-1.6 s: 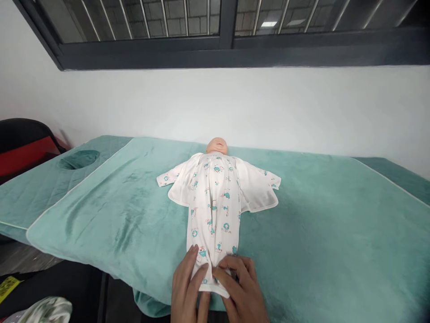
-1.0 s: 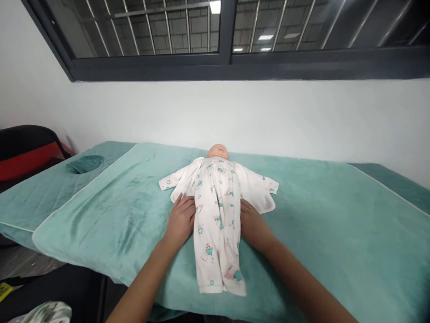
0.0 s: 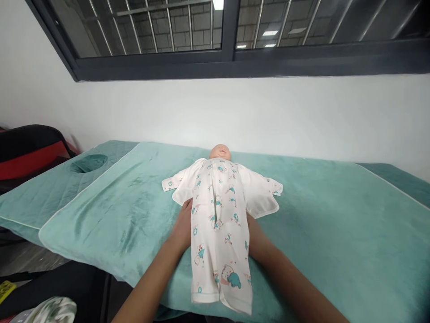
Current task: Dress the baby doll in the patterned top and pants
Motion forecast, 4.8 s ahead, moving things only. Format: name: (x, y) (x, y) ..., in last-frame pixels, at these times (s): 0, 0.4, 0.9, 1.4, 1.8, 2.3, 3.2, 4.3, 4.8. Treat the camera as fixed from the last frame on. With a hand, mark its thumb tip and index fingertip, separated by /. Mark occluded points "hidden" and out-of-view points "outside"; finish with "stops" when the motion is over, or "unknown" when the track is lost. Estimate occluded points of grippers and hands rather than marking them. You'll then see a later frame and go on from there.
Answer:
left hand: (206, 213)/(210, 200) (196, 223)/(202, 227) (176, 198)/(175, 195) (177, 189)/(174, 195) (219, 200)/(217, 206) (205, 215)/(205, 215) (220, 150)/(218, 153) (222, 155)/(221, 158) (221, 156)/(219, 158)
right hand: (226, 223)/(217, 215) (243, 224)/(230, 222) (277, 210)/(277, 203) (247, 180)/(245, 182) (233, 222)/(227, 213) (234, 225)/(236, 230) (223, 154)/(223, 160) (223, 157)/(222, 160) (223, 161)/(219, 160)

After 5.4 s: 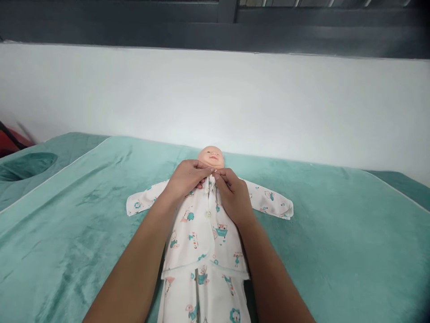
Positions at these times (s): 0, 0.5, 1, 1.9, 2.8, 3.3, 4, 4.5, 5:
left hand: (216, 169)/(210, 176) (212, 176)/(214, 178) (213, 178)/(218, 179) (210, 174)/(209, 169) (206, 191)/(204, 195) (205, 187)/(200, 191) (210, 186)/(208, 187) (211, 185)/(208, 187) (211, 188)/(209, 184)
right hand: (218, 176)/(213, 179) (219, 175)/(214, 179) (221, 177)/(214, 174) (219, 177)/(215, 175) (214, 204)/(216, 200) (214, 197)/(216, 203) (211, 185)/(214, 195) (213, 189)/(212, 193) (206, 196)/(209, 190)

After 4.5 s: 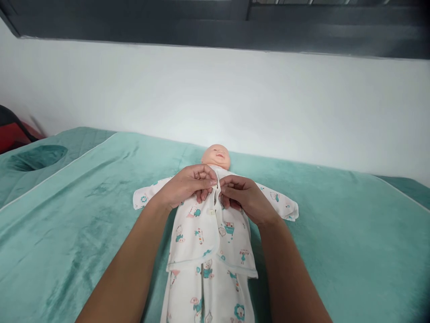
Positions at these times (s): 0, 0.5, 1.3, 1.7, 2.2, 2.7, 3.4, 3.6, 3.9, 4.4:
left hand: (219, 182)/(215, 184) (219, 185)/(216, 181) (205, 194)/(209, 185) (210, 188)/(213, 184) (205, 191)/(210, 183) (214, 187)/(213, 183) (212, 207)/(202, 214) (214, 209)/(206, 211) (215, 215)/(204, 217) (218, 215)/(207, 220)
right hand: (220, 187)/(218, 190) (212, 192)/(216, 187) (215, 194)/(219, 187) (215, 193)/(219, 187) (215, 189)/(218, 187) (215, 189)/(219, 188) (205, 208)/(224, 217) (212, 205)/(221, 214) (210, 204)/(218, 211) (210, 204)/(220, 211)

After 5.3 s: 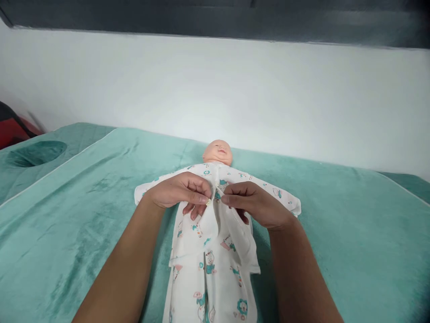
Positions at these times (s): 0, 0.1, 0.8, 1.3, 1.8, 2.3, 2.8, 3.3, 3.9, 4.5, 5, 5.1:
left hand: (210, 202)/(205, 205) (213, 203)/(207, 207) (218, 208)/(213, 209) (219, 210)/(208, 214) (219, 209)/(206, 215) (216, 209)/(207, 217) (212, 209)/(204, 216) (218, 211)/(202, 214) (214, 211)/(205, 219) (213, 212)/(206, 219) (207, 212)/(203, 224) (205, 213)/(203, 224)
right hand: (221, 201)/(238, 210) (219, 200)/(233, 210) (217, 207)/(225, 210) (218, 204)/(225, 206) (216, 219)/(222, 206) (208, 214)/(220, 206) (217, 214)/(221, 205) (218, 210)/(220, 206) (218, 212)/(219, 206) (214, 216)/(219, 207) stops

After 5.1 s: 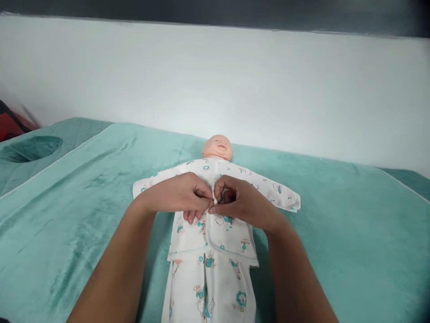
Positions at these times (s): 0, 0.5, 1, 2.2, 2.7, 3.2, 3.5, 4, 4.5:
left hand: (205, 208)/(202, 219) (201, 207)/(199, 218) (200, 205)/(200, 214) (208, 181)/(202, 186) (190, 150)/(186, 159) (208, 162)/(209, 163) (224, 191)/(220, 185) (225, 193)/(224, 184) (212, 167)/(217, 165)
right hand: (213, 210)/(220, 202) (219, 209)/(219, 201) (216, 209)/(219, 201) (220, 249)/(206, 239) (216, 251)/(201, 251) (220, 255)/(206, 255) (226, 255)/(214, 252) (232, 263)/(214, 260) (217, 267)/(204, 266)

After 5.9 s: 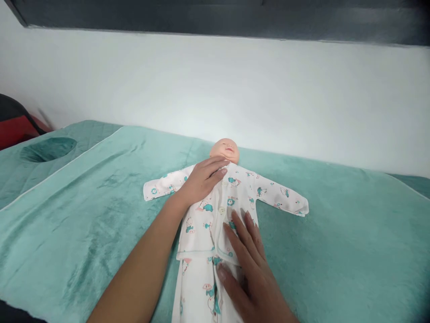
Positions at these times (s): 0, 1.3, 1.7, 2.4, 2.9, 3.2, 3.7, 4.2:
white patterned baby top: (219, 208) (222, 202) stops
left hand: (226, 169)/(233, 165) (155, 192)/(150, 183) (147, 188)/(144, 182) (134, 180)/(131, 175) (162, 188)/(167, 174) (164, 187)/(165, 174) (155, 200)/(151, 183) outside
right hand: (224, 268)/(225, 229) (290, 198)/(297, 192) (299, 188)/(301, 186) (297, 182)/(299, 179) (289, 190)/(287, 176) (272, 190)/(268, 180) (277, 211)/(274, 196) outside

